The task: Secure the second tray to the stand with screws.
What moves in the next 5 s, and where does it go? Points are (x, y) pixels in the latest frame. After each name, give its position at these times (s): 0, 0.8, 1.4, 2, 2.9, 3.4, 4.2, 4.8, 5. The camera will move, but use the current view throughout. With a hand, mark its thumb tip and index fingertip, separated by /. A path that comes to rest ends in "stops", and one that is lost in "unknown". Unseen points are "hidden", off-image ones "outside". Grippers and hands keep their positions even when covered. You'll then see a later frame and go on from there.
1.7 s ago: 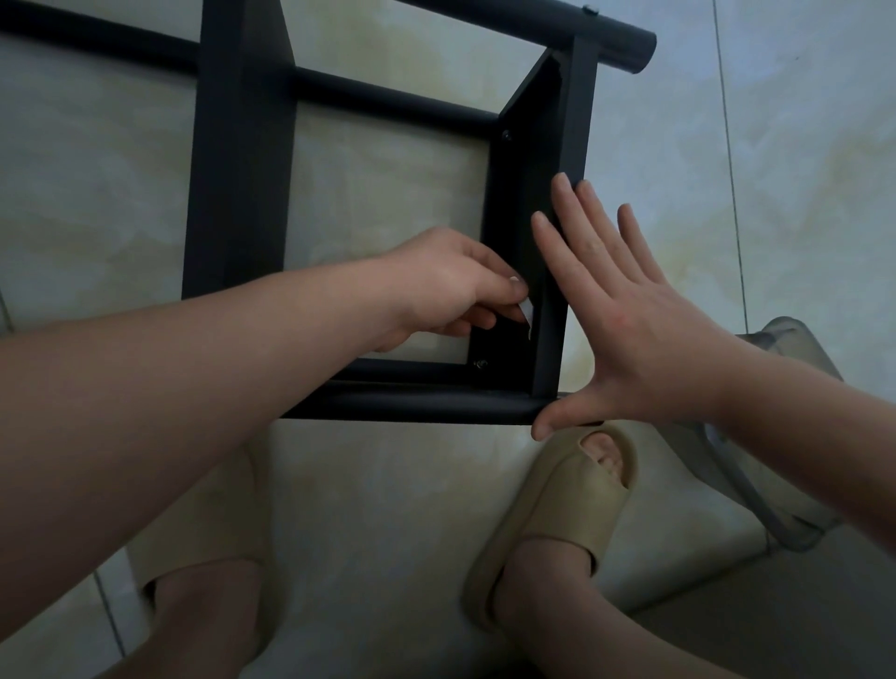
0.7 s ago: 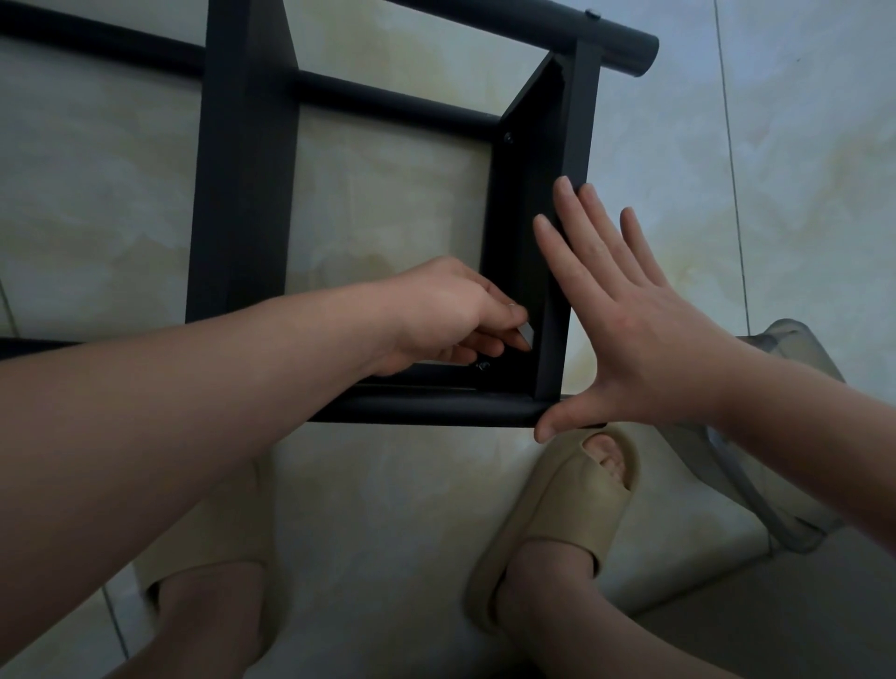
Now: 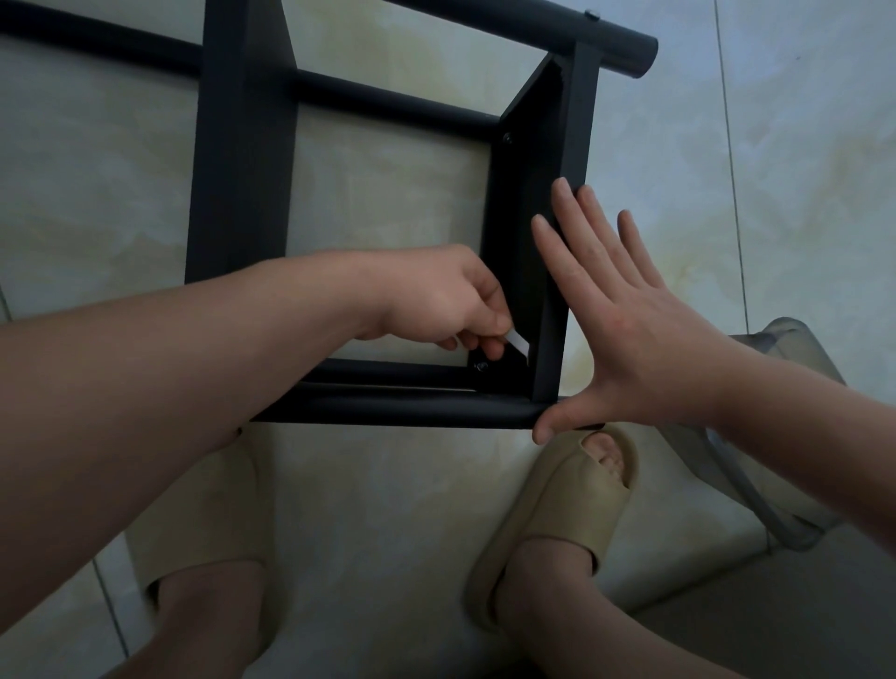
small silver wrench: (515, 340) (508, 371) (516, 352) (518, 313) (523, 328) (522, 330) (516, 339) (505, 352) (503, 356)
left hand: (504, 324)/(506, 339) (492, 377)/(488, 385) (510, 341)/(518, 342) (517, 291)/(516, 294) (519, 308)/(523, 315) (519, 309)/(522, 316) (507, 319)/(512, 334) (485, 341)/(495, 356) (483, 349)/(492, 362)

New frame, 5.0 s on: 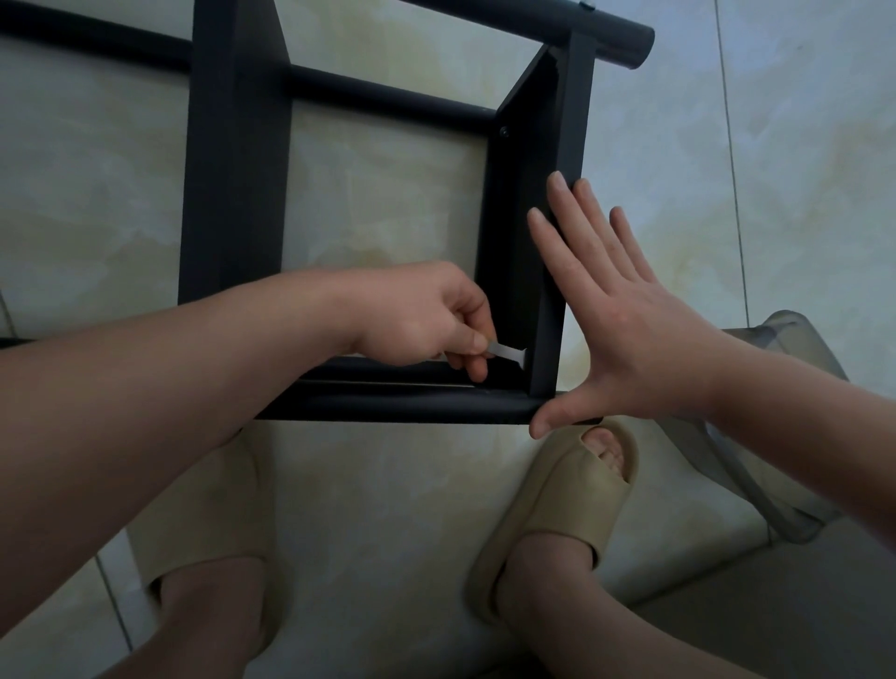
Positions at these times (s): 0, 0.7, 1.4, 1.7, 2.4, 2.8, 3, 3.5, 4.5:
small silver wrench: (501, 351) (502, 362) (520, 314) (513, 314) (513, 329) (520, 323) (517, 327) (512, 334) (502, 365)
left hand: (481, 345)/(490, 357) (485, 365)/(487, 370) (525, 304)/(519, 305) (513, 292)/(512, 295) (512, 307)/(513, 312) (517, 303)/(521, 310) (514, 311)/(513, 322) (498, 319)/(502, 332) (480, 371)/(481, 378)

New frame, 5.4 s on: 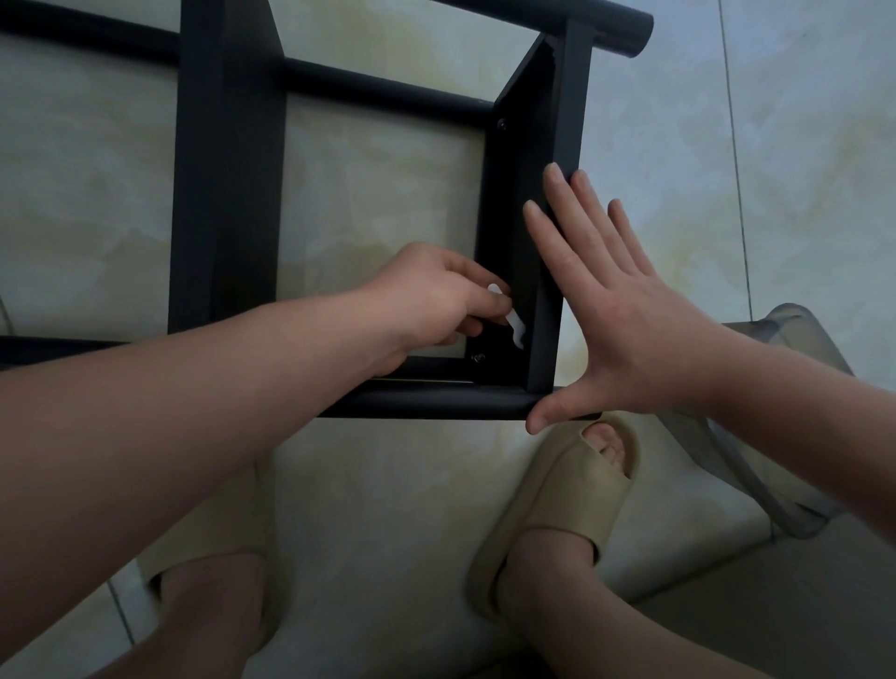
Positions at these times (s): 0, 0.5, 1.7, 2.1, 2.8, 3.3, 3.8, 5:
small silver wrench: (511, 316) (515, 306) (518, 322) (511, 331) (510, 330) (504, 349) (508, 363) (516, 300)
left hand: (511, 302)/(510, 297) (511, 285)/(515, 289) (520, 306)/(515, 322) (508, 312)/(507, 333) (503, 317)/(503, 330) (489, 350)/(486, 360) (495, 371)/(488, 379) (508, 277)/(520, 286)

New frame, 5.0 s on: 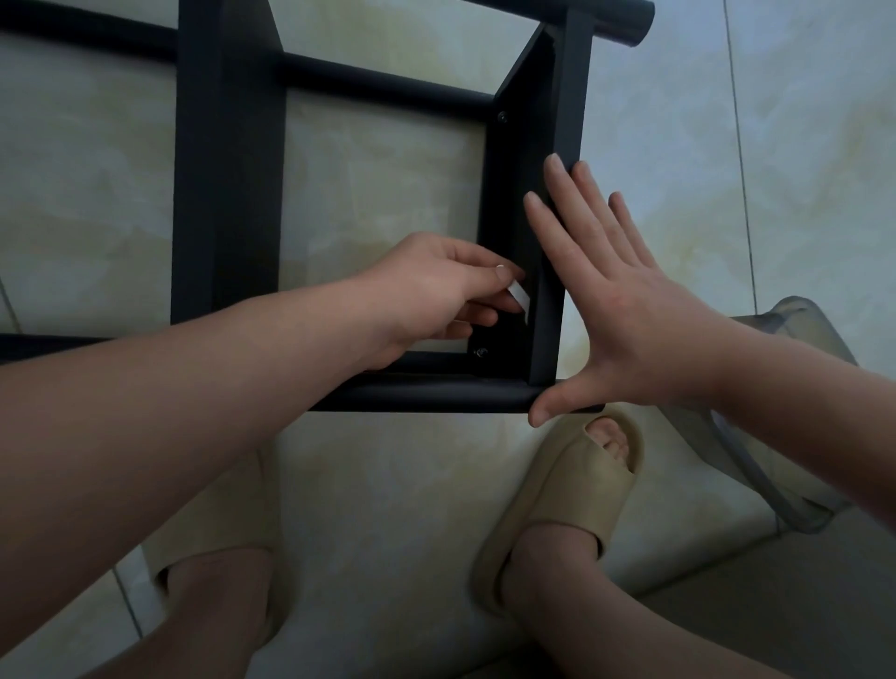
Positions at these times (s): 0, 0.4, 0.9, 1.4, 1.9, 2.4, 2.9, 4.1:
small silver wrench: (518, 294) (518, 304) (518, 316) (511, 325) (502, 341) (506, 357) (446, 84) (481, 282)
black three-tier stand: (228, 162) (228, 162) (228, 162) (228, 162) (228, 162) (228, 162) (228, 162) (23, 401)
left hand: (510, 272)/(522, 280) (518, 282)/(520, 293) (518, 295)/(515, 313) (503, 309)/(501, 322) (486, 340)/(487, 351) (492, 365)/(484, 375) (419, 85)/(403, 113) (357, 277)/(362, 299)
right hand: (510, 408)/(529, 198) (511, 409)/(529, 196) (511, 408)/(527, 195) (508, 410)/(526, 198) (506, 411)/(526, 198) (511, 414)/(524, 201) (561, 199)/outside (719, 457)/(756, 373)

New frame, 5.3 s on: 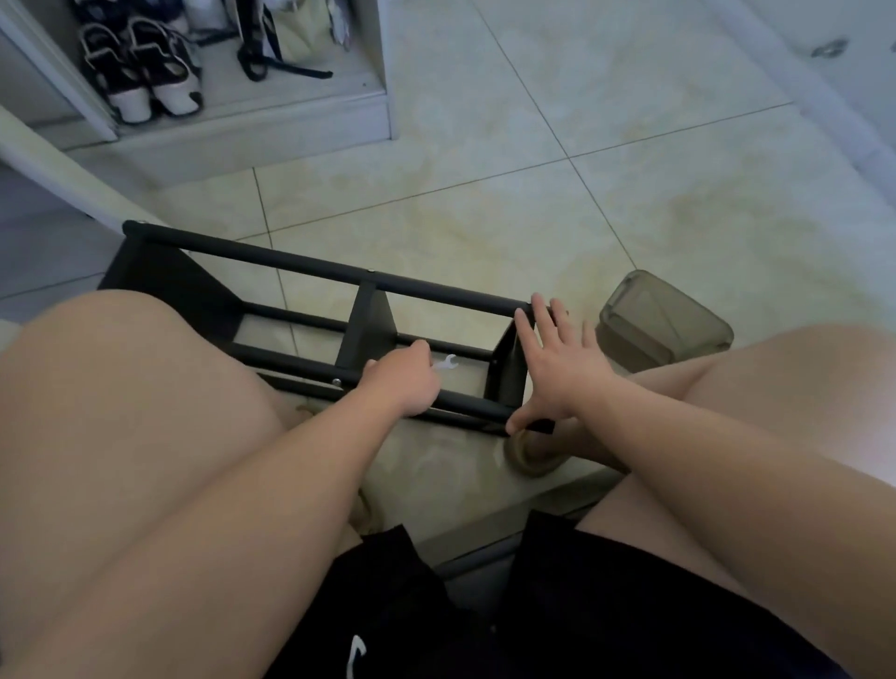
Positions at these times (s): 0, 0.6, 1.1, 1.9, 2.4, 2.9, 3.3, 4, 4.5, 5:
small silver wrench: (442, 364) (474, 340) (498, 343) (501, 333) (499, 338) (499, 341) (500, 342) (498, 351) (493, 353) (488, 361)
black three-tier stand: (367, 336) (381, 294) stops
left hand: (424, 365)/(426, 368) (455, 335)/(457, 344) (493, 340)/(502, 340) (502, 323)/(504, 325) (495, 321)/(500, 327) (496, 325)/(501, 331) (494, 326)/(501, 333) (488, 337)/(496, 348) (483, 341)/(490, 350) (476, 355)/(478, 367)
right hand: (500, 429)/(523, 305) (501, 408)/(523, 297) (498, 397)/(517, 288) stops

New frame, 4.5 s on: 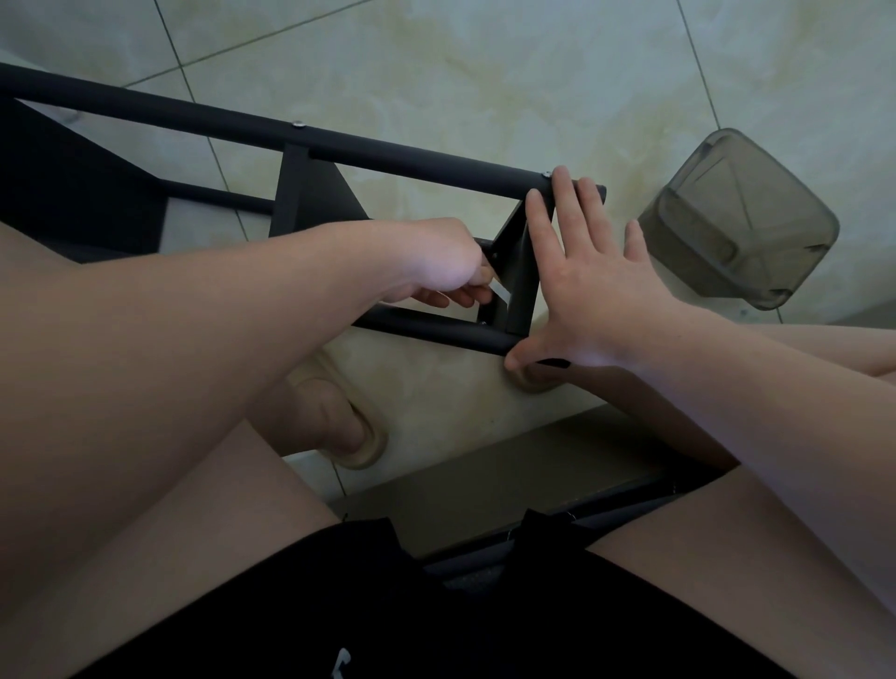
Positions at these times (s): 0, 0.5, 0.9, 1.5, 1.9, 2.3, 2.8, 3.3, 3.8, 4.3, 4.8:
small silver wrench: (498, 290) (491, 301) (493, 310) (498, 285) (508, 250) (510, 251) (509, 268) (509, 258) (509, 270) (507, 278) (502, 284)
left hand: (485, 271)/(495, 285) (473, 294)/(476, 308) (476, 309)/(483, 318) (487, 280)/(499, 282) (509, 227)/(510, 234) (506, 226)/(516, 233) (510, 243)/(516, 248) (501, 234)/(511, 238) (507, 252)/(509, 261) (499, 259)/(505, 275) (490, 264)/(499, 277)

